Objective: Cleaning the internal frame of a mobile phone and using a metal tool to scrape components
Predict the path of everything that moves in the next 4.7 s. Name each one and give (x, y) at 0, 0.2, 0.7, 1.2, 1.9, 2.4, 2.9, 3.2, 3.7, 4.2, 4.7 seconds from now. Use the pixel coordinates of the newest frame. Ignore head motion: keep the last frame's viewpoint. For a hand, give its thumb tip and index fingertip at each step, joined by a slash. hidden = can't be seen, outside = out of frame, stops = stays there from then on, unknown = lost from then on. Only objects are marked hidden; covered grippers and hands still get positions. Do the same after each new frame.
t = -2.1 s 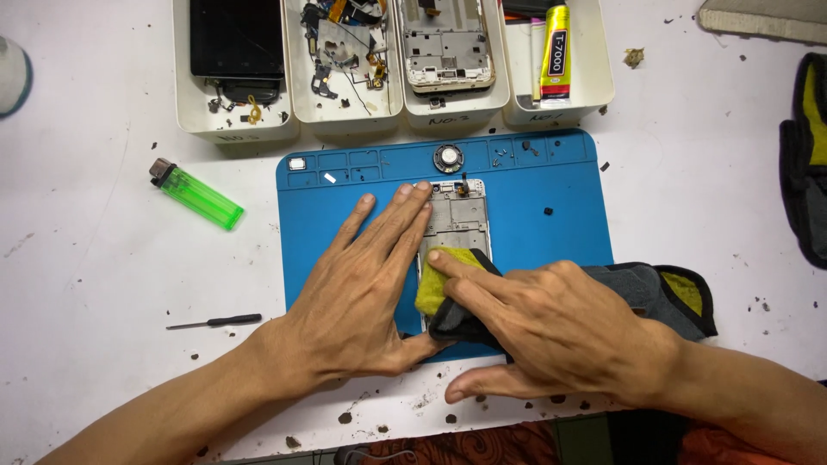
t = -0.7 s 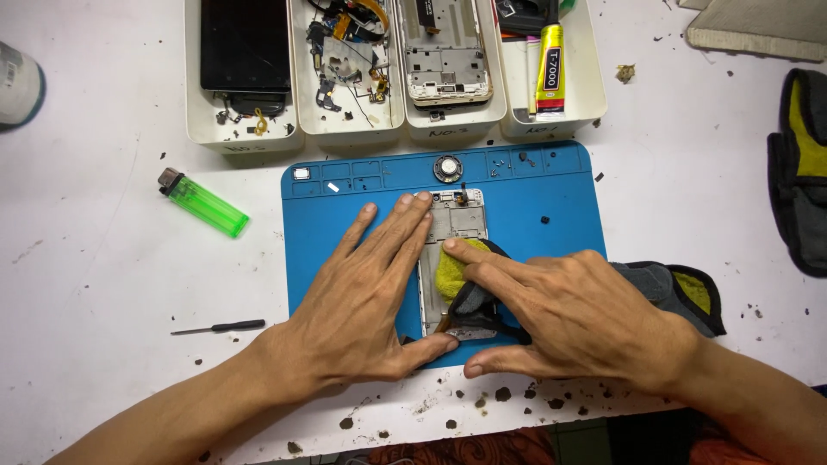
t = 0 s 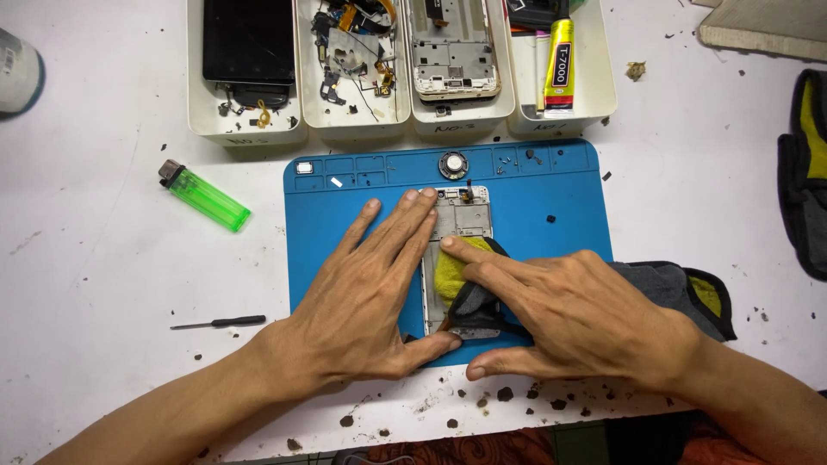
yellow and grey cleaning cloth: (614, 284) (615, 289) (616, 284) (618, 288) (618, 287) (618, 286) (610, 282) (609, 282) (605, 285) (609, 285) (604, 260)
right hand: (468, 375)/(449, 241) (485, 371)/(472, 245) (488, 382)/(483, 272) (478, 382)/(465, 263) (470, 377)/(455, 256) (467, 367)/(455, 256) (456, 382)/(434, 264) (458, 389)/(436, 279) (448, 395)/(439, 279) (492, 309)/(475, 266) (496, 261)/(453, 238)

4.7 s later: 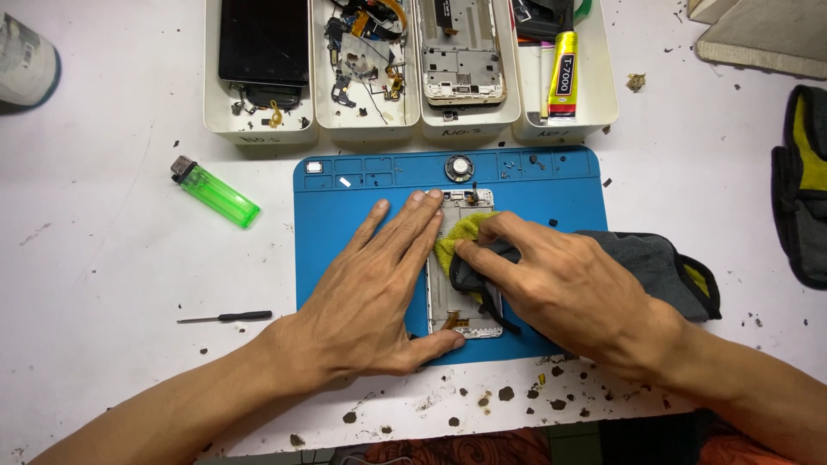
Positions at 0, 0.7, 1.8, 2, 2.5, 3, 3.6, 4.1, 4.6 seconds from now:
yellow and grey cleaning cloth: (607, 261) (604, 257) (609, 261) (608, 260) (612, 261) (613, 264) (613, 262) (596, 295) (643, 255)
left hand: (462, 342)/(446, 208) (461, 341)/(445, 210) (461, 342)/(447, 209) (462, 341)/(445, 209) (462, 342)/(448, 208) (464, 342)/(447, 210) (463, 341)/(446, 208) (468, 345)/(448, 208) (467, 337)/(471, 227)
right hand: (501, 261)/(460, 238) (485, 266)/(459, 241) (480, 271)/(459, 249) (487, 289)/(461, 271) (485, 274)/(460, 254) (473, 265)/(456, 237) (486, 291)/(467, 271) (545, 277)/(516, 264) (536, 276)/(517, 257)

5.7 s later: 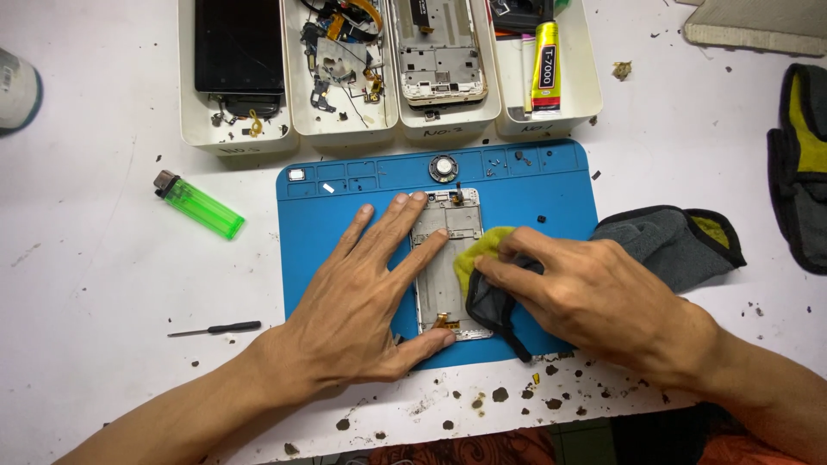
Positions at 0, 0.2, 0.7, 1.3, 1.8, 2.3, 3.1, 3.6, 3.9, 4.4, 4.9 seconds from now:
yellow and grey cleaning cloth: (620, 251) (625, 250) (661, 261) (643, 293) (668, 298) (738, 284) (686, 272) (708, 277) (687, 245) (632, 209) (648, 213)
phone frame with orange flex cable: (450, 265) (451, 264) (459, 276) (459, 276) (459, 276) (459, 276) (457, 278) (463, 280) (464, 281) (461, 276) (464, 275)
left hand: (454, 340)/(447, 231) (457, 342)/(448, 229) (478, 251)/(486, 204) (609, 207)/(630, 185) (603, 214)/(599, 192) (407, 229)/(464, 205) (401, 255)/(451, 231) (425, 312)/(447, 230) (435, 320)/(445, 243) stops
right hand: (509, 281)/(478, 258) (510, 290)/(495, 267) (576, 269)/(556, 241) (630, 207)/(568, 153) (567, 269)/(595, 155) (591, 271)/(538, 188) (577, 299)/(573, 277) (583, 307)/(576, 285) (574, 275)/(533, 261) (545, 261)/(524, 224) (576, 272)/(523, 253)

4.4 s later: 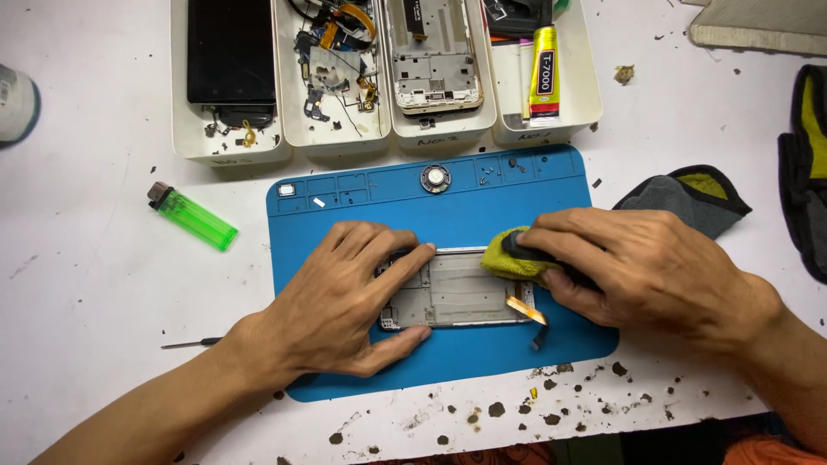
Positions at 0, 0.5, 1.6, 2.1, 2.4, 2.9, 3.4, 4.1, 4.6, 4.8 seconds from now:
yellow and grey cleaning cloth: (633, 220) (647, 223) (647, 222) (641, 244) (643, 238) (681, 226) (675, 208) stops
gold metal scraping tool: hidden hidden hidden (629, 244) (638, 240) (792, 226) (805, 130) (731, 186) (719, 240) (621, 240)
left hand: (428, 332)/(433, 251) (431, 332)/(436, 249) (431, 331)/(436, 248) (432, 332)/(452, 278) (430, 332)/(447, 278) (428, 331)/(453, 278) (424, 335)/(434, 253) (314, 220)/(300, 220) (410, 349)/(404, 244) (417, 334)/(422, 249)
right hand: (544, 272)/(521, 234) (576, 284)/(520, 264) (591, 279)/(540, 239) (646, 256)/(624, 215) (638, 249)/(631, 206) (728, 200)/(697, 164) outside/(804, 112) (684, 199)/(695, 184) (682, 242)/(634, 232) (548, 255)/(531, 249)

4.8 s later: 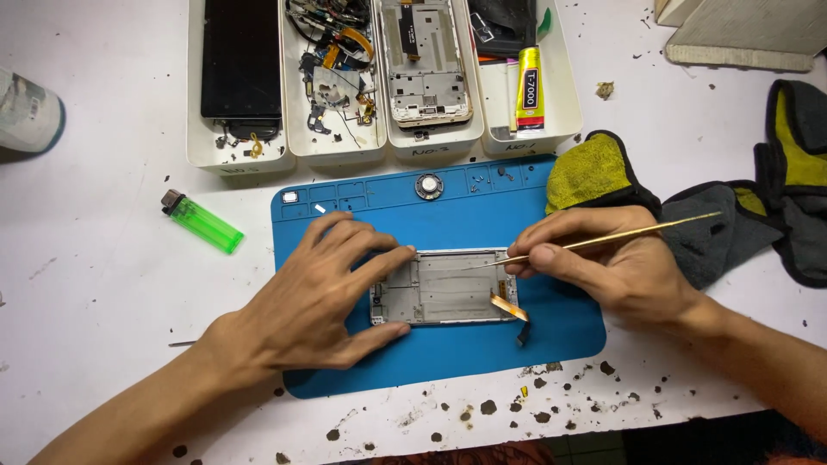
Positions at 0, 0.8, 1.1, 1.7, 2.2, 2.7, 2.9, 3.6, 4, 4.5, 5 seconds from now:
phone frame with orange flex cable: (442, 287) (423, 277) stops
gold metal scraping tool: (598, 240) (598, 245) (596, 252) (587, 259) (583, 254) (575, 259) (572, 261) (573, 261) (576, 252) (573, 259) (570, 263)
right hand: (531, 256)/(517, 250) (516, 260)/(510, 249) (512, 266)/(508, 255) (507, 271)/(504, 260) (502, 271)/(501, 256) (495, 273)/(493, 260) (492, 274)/(491, 261) (493, 273)/(491, 262) (498, 270)/(496, 257) (492, 273)/(492, 260) (489, 277)/(487, 260)

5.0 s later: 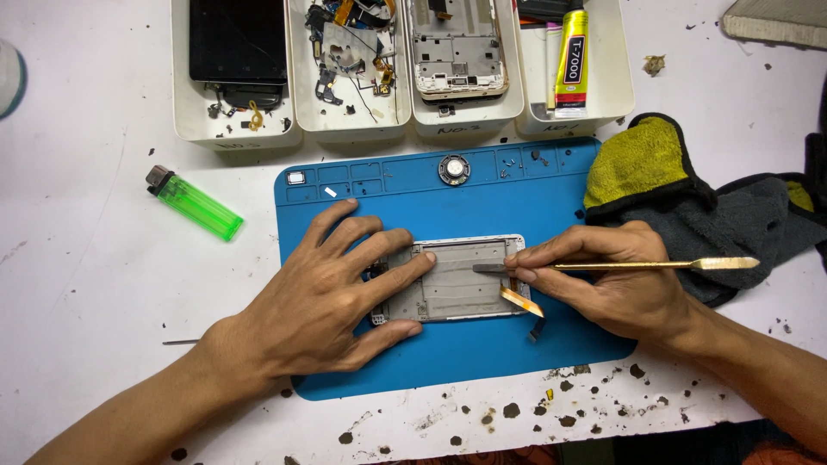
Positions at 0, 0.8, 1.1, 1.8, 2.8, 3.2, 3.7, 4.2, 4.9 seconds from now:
gold metal scraping tool: (616, 266) (629, 248) (624, 253) (619, 263) (619, 241) (620, 251) (614, 252) (615, 242) (610, 250)
right hand: (521, 277)/(519, 258) (576, 227)/(533, 250) (571, 233)/(533, 268) (560, 248)/(525, 272) (538, 248)/(528, 231) (530, 255)/(519, 243) (523, 256)/(509, 244) (532, 254)/(517, 247) (521, 258)/(509, 244)

